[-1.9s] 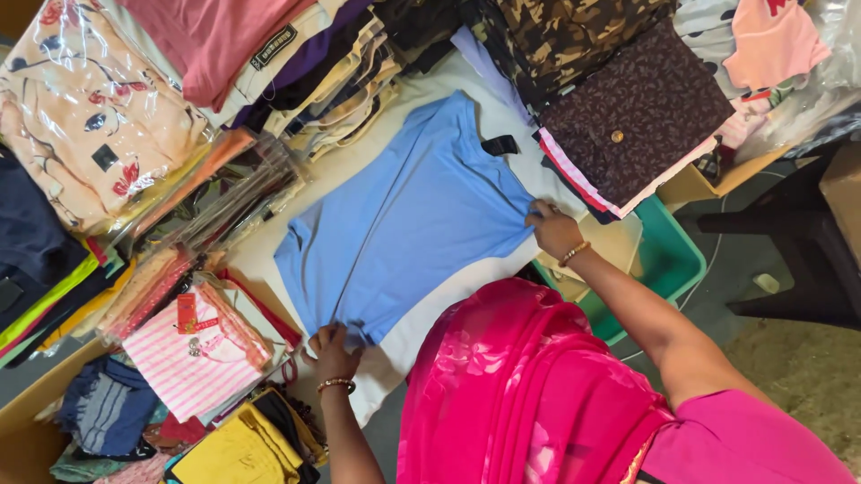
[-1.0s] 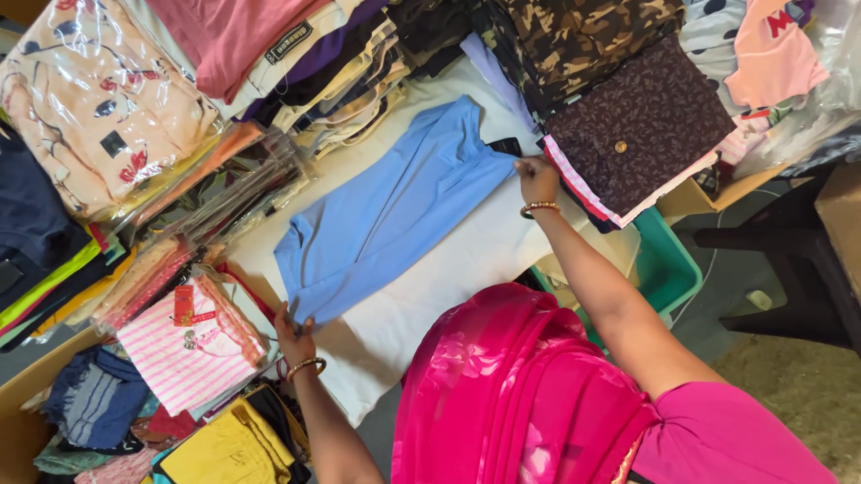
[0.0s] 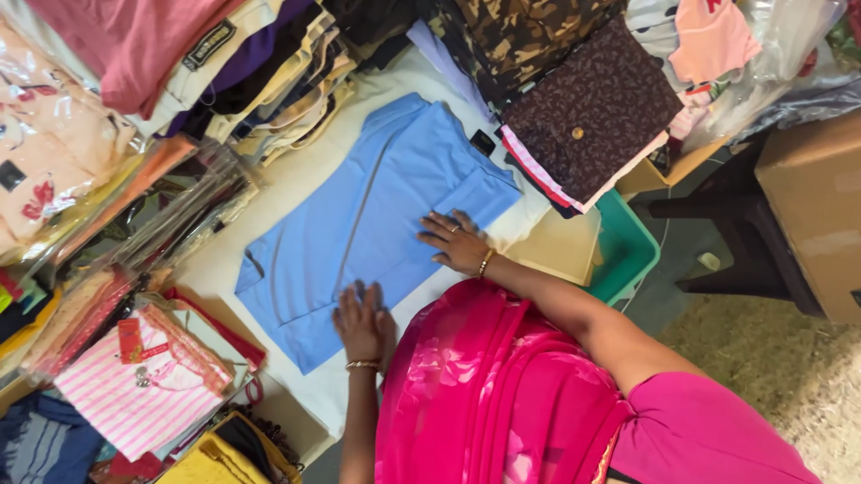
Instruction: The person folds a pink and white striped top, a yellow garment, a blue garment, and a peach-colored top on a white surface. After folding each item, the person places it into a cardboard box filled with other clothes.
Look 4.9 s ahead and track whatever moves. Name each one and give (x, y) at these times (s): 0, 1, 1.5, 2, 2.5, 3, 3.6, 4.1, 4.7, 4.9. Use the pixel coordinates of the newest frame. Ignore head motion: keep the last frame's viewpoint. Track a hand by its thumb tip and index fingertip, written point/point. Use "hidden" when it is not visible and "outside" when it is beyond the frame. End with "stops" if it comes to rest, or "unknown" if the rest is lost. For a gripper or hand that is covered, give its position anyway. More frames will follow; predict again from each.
light blue T-shirt: (377, 226) (377, 210) (376, 219) (379, 230) (382, 230) (376, 221) (377, 230) (376, 224) (407, 207) (410, 202)
left hand: (374, 313)/(364, 290) (253, 247)/(231, 231) (233, 280)/(233, 271) (263, 312)/(265, 311) (251, 286)/(244, 279) (333, 279)/(312, 253) (305, 293)/(273, 290) (290, 304)/(270, 318) (364, 255)/(327, 242) (340, 271)/(326, 256)
right hand: (434, 260)/(418, 237) (423, 93)/(415, 65) (432, 97)/(417, 90) (465, 136)/(457, 133) (452, 115)/(445, 117) (452, 167)/(440, 165) (433, 212)/(419, 188) (416, 264)/(392, 248) (419, 272)/(395, 253) (408, 271)/(392, 254)

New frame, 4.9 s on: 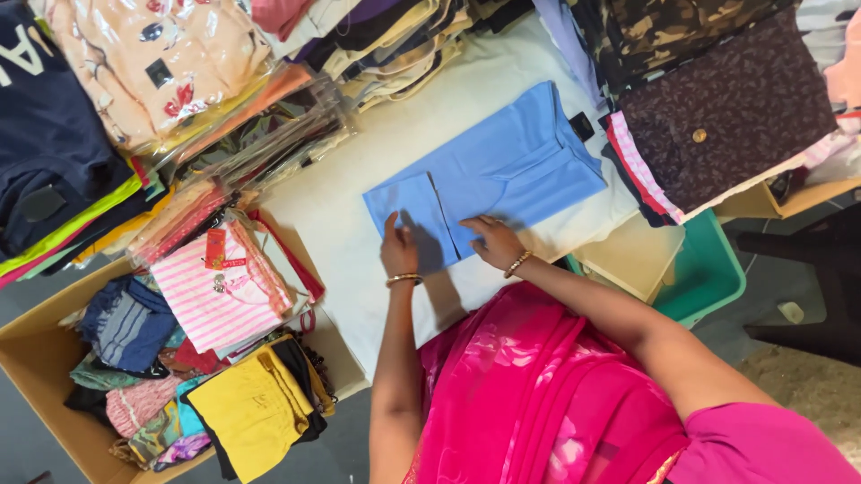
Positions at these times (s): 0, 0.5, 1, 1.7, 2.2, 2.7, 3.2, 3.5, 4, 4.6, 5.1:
light blue T-shirt: (490, 176) (488, 181) (482, 188) (479, 183) (505, 188) (501, 184) (494, 175) (481, 164) (464, 181) (463, 179) (450, 232)
left hand: (405, 229)/(395, 211) (417, 191)/(413, 174) (425, 172)/(425, 154) (375, 200)/(361, 172) (430, 171)/(444, 165) (518, 126)/(520, 110) (469, 128)/(474, 112) (416, 183)/(434, 175) (415, 219)/(402, 204) (429, 201)/(425, 203) (411, 251)/(411, 235)
right hand: (472, 244)/(460, 224) (446, 272)/(438, 257) (480, 238)/(479, 226) (430, 293)/(422, 280) (489, 234)/(499, 226) (563, 201)/(577, 193) (556, 192)/(566, 174) (553, 196)/(552, 189) (523, 204)/(539, 185) (503, 202)/(512, 185) (492, 228)/(480, 213)

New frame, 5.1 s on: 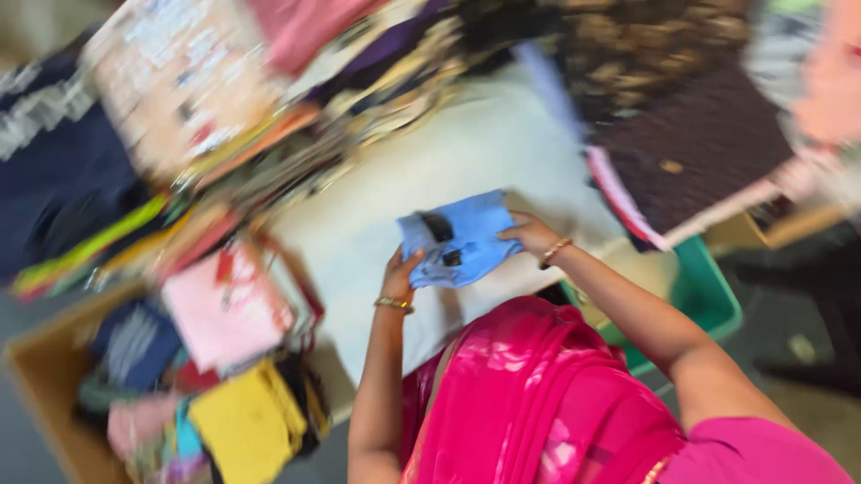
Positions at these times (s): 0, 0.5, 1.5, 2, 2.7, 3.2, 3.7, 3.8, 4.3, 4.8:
light blue T-shirt: (459, 239) (221, 275) (234, 303) (241, 279) stops
peach top with WOW lettering: (830, 81) (830, 81) (830, 81) (830, 81) (830, 81) outside outside outside (449, 224) (422, 209)
left hand: (421, 253)/(422, 239) (181, 332)/(170, 312) (256, 282)/(194, 282) (408, 277)/(400, 247) (430, 280)/(421, 265) (472, 258)/(467, 239) (572, 225)/(578, 201) (587, 226)/(594, 190) (384, 231)/(381, 229) (327, 223)/(323, 231)
right hand: (498, 233)/(487, 220) (283, 265)/(269, 252) (460, 285)/(445, 272) (793, 201)/(792, 199) (768, 162)/(780, 148) outside unknown

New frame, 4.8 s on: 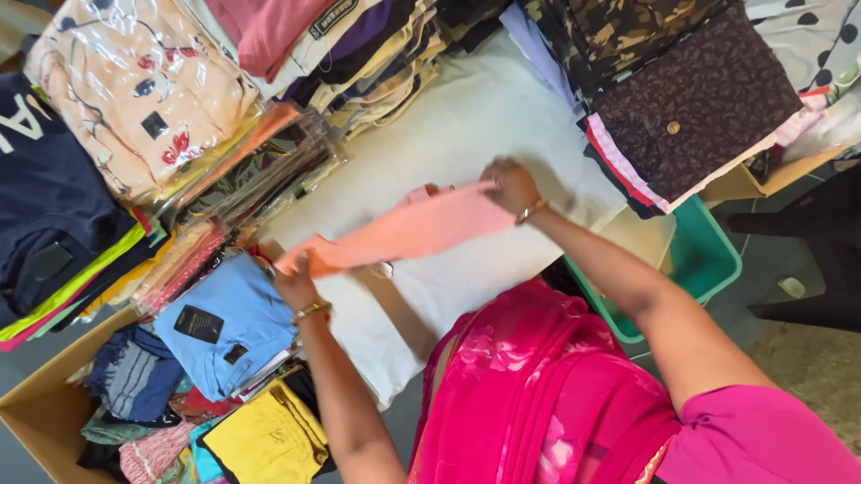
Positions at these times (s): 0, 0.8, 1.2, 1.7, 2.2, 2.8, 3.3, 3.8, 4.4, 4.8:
peach top with WOW lettering: (404, 229) (418, 213) (414, 214) (422, 214) (427, 218) (425, 208) (440, 220) (436, 228) (439, 228) (426, 236)
left hand: (306, 251)/(302, 260) (386, 317)/(385, 306) (387, 331)/(387, 322) (370, 293)/(358, 275) (380, 317)/(354, 291) (401, 284)/(378, 262) (336, 206)/(311, 194) (325, 228)/(307, 194) (341, 231)/(339, 213) (457, 192)/(466, 181)
right hand: (484, 194)/(485, 183) (534, 215)/(518, 209) (528, 223)/(518, 220) (516, 215)/(524, 206) (530, 217)/(543, 215) (495, 229)/(487, 201) (468, 130)/(455, 111) (480, 130)/(472, 132) (475, 149)/(466, 123) (522, 211)/(531, 188)

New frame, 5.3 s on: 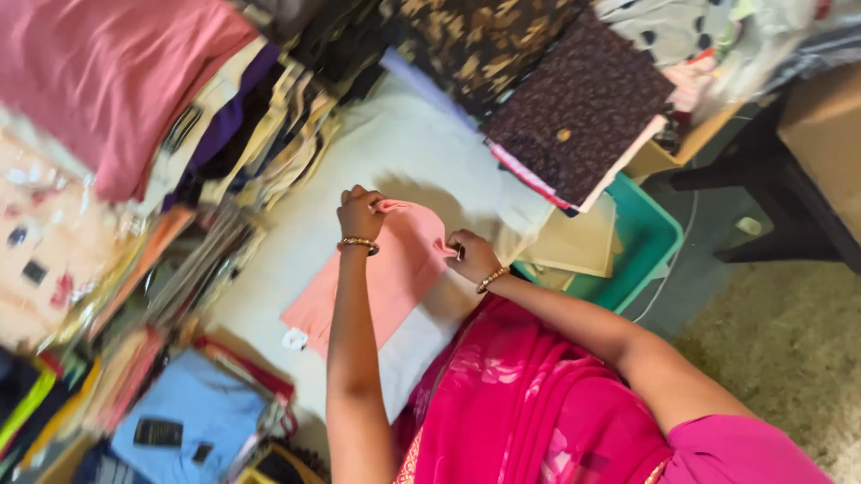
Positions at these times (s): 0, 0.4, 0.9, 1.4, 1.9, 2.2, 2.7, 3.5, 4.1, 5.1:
peach top with WOW lettering: (377, 274) (347, 297) (337, 303) (332, 307) (335, 311) (334, 307) (268, 353) (192, 421) (205, 403) (188, 425)
left hand: (381, 210)/(383, 202) (298, 294)/(307, 281) (281, 311)/(279, 298) (358, 361)/(346, 365) (350, 365)/(334, 370) (345, 358)/(324, 366) (265, 406)/(248, 400) (194, 473)/(194, 462) (178, 435)/(169, 444) (199, 434)/(141, 437)
right hand: (445, 260)/(449, 246) (373, 337)/(372, 330) (349, 373)/(345, 361) (284, 320)/(265, 308) (285, 313)/(277, 306) (289, 309)/(273, 307) (250, 317)/(240, 316) (254, 393)/(239, 399) (241, 384)/(233, 360) (233, 419)/(193, 409)

